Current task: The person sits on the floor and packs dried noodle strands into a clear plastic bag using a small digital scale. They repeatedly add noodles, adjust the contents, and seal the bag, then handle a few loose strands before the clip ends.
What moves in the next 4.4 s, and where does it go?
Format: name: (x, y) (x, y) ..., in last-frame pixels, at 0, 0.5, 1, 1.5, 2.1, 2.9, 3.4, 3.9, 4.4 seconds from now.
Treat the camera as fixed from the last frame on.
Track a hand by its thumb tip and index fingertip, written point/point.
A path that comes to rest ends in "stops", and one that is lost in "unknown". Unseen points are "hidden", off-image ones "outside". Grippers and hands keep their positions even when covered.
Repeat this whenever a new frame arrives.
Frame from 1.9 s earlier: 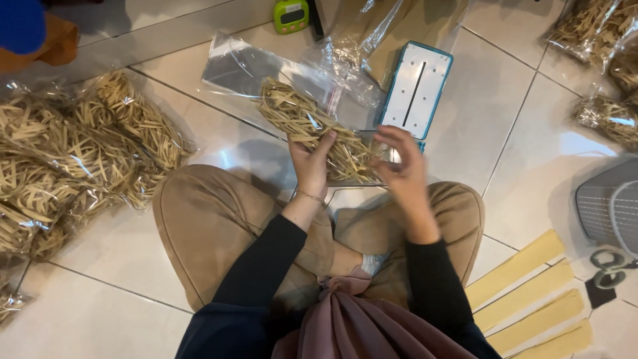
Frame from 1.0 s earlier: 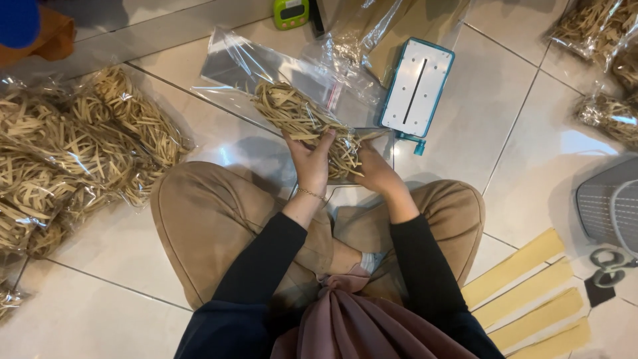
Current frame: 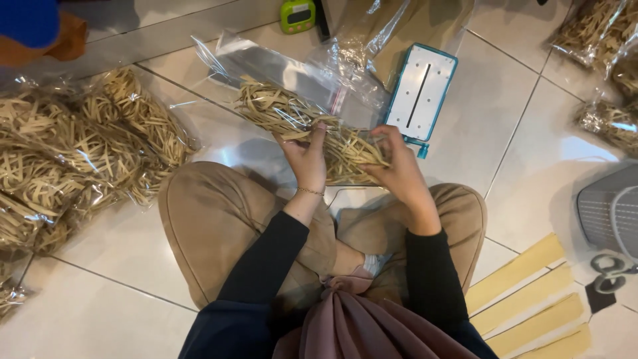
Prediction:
clear plastic bag of tan strands: (289, 115) (306, 114) (324, 109) (297, 115) (295, 110) (307, 102) (310, 103) (303, 104) (312, 106)
left hand: (325, 122)/(276, 112) (348, 124)/(306, 109) (372, 148)/(338, 118) (342, 127)/(308, 115) (345, 122)/(294, 110) (349, 122)/(304, 107) (369, 143)/(333, 115) (340, 114)/(303, 114) (362, 143)/(335, 121)
right hand: (358, 170)/(368, 133) (356, 160)/(361, 149) (362, 141)/(401, 134) (345, 165)/(366, 130) (369, 148)/(365, 136) (352, 157)/(351, 144) (362, 138)/(366, 137) (363, 150)/(362, 138) (362, 144)/(364, 144)

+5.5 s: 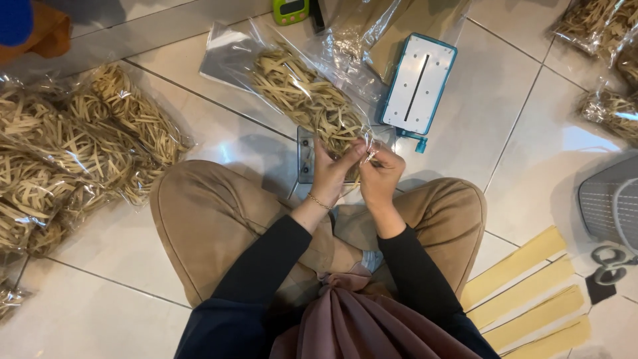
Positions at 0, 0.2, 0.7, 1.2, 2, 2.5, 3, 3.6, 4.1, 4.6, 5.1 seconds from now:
clear plastic bag of tan strands: (307, 100) (297, 94) (317, 102) (318, 127) (303, 101) (316, 95) (289, 102) (270, 100) (288, 96) (305, 103) (306, 107)
left hand: (367, 148)/(334, 116) (358, 141)/(324, 110) (338, 129)/(323, 110) (248, 90)/(254, 97) (337, 122)/(308, 95) (359, 141)/(346, 122) (329, 113)/(321, 110) (290, 105)/(293, 108) (349, 128)/(314, 101) (345, 117)/(318, 108) (340, 111)/(322, 117)
right hand: (353, 141)/(353, 147) (361, 170)/(355, 138) (388, 140)/(383, 134) (392, 148)/(379, 142) (374, 154)/(369, 142) (385, 168)/(360, 135) (354, 152)/(352, 135) (341, 157)/(361, 141) (362, 150)/(367, 147) (362, 154)/(365, 146) (356, 161)/(357, 156)

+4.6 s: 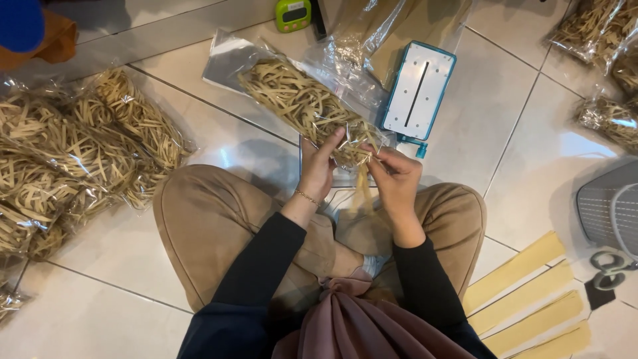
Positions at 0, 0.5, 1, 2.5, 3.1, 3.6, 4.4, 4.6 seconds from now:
clear plastic bag of tan strands: (307, 108) (308, 112) (305, 110) (300, 107) (284, 93) (295, 97) (280, 98) (282, 101)
left hand: (347, 122)/(319, 113) (341, 116)/(323, 121) (336, 110)/(314, 121) (343, 132)/(321, 113) (334, 121)/(309, 112) (340, 123)/(319, 113) (326, 116)/(301, 110) (325, 118)/(302, 113)
right hand: (363, 158)/(367, 150) (357, 165)/(358, 160) (349, 169)/(338, 167) (353, 153)/(354, 152) (367, 155)/(370, 153) (348, 161)/(349, 157) (357, 158)/(355, 153) (363, 156)/(364, 155)

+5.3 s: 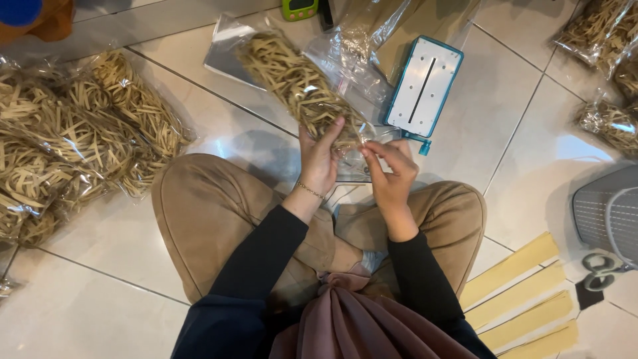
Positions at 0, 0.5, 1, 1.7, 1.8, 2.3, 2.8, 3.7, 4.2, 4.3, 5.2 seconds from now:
clear plastic bag of tan strands: (299, 85) (310, 89) (273, 81) (256, 85) (256, 84) (251, 83) (250, 83) (253, 84) (253, 87) (254, 83) (260, 79)
clear plastic container: (352, 156) (352, 156) (352, 156) (352, 156) (352, 156) (352, 156) (352, 154) (343, 169) (338, 172) stops
left hand: (340, 111)/(316, 103) (363, 131)/(332, 110) (324, 101)/(293, 92) (309, 97)/(278, 90) (309, 98)/(280, 90) (302, 97)/(275, 90) (298, 94)/(270, 89) (298, 93)/(268, 90) (298, 93)/(271, 91) (298, 92)/(272, 91) (309, 95)/(285, 89)
right hand: (363, 146)/(366, 142) (371, 138)/(371, 139) (362, 204)/(360, 206) (345, 195)/(345, 195) (345, 194)/(344, 195) (374, 156)/(374, 153) (383, 166)/(389, 143) (379, 185)/(387, 161) (361, 126)/(359, 119) (351, 126)/(343, 116) (359, 166)/(354, 160)

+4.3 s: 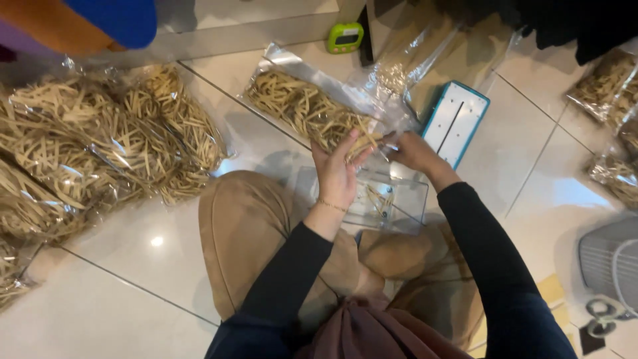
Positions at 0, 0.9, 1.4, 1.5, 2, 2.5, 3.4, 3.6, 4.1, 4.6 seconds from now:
clear plastic bag of tan strands: (312, 112) (317, 108) (318, 114) (319, 114) (338, 126) (398, 187) (376, 187) stops
clear plastic container: (371, 199) (371, 199) (372, 194) (372, 192) (466, 259) (476, 282) (543, 294) (528, 267) (524, 255) (517, 244)
left hand: (356, 125)/(324, 119) (364, 128)/(336, 118) (366, 132)/(330, 121) (365, 131)/(331, 120) (367, 142)/(360, 132) (423, 203)/(410, 194) (400, 198)/(400, 195) (400, 198)/(399, 196) (391, 189)/(403, 193) (391, 189)/(398, 186)
right hand: (382, 155)/(375, 145) (397, 196)/(394, 190) (407, 209)/(424, 189) (403, 208)/(415, 186) (524, 293)/(550, 250) (529, 343)/(552, 274) outside (495, 328)/(577, 339) (487, 316)/(560, 332) (468, 302)/(528, 335)

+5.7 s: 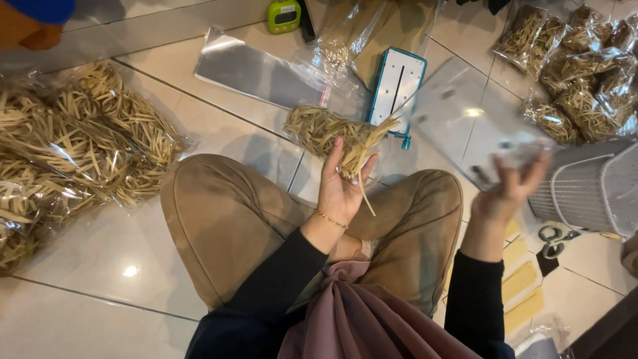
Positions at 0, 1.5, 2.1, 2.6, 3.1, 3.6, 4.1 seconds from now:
clear plastic bag of tan strands: (333, 137) (305, 128) (297, 129) stops
clear plastic container: (478, 125) (354, 133) stops
left hand: (338, 141)/(349, 133) (323, 127)/(337, 128) (324, 126)/(330, 129) (315, 129)/(319, 129) stops
right hand: (497, 157)/(542, 140) (340, 176)/(341, 134) (297, 194)/(299, 133) (381, 166)/(380, 166) (356, 180)/(356, 180) (340, 180)/(341, 184) (336, 181)/(337, 185)

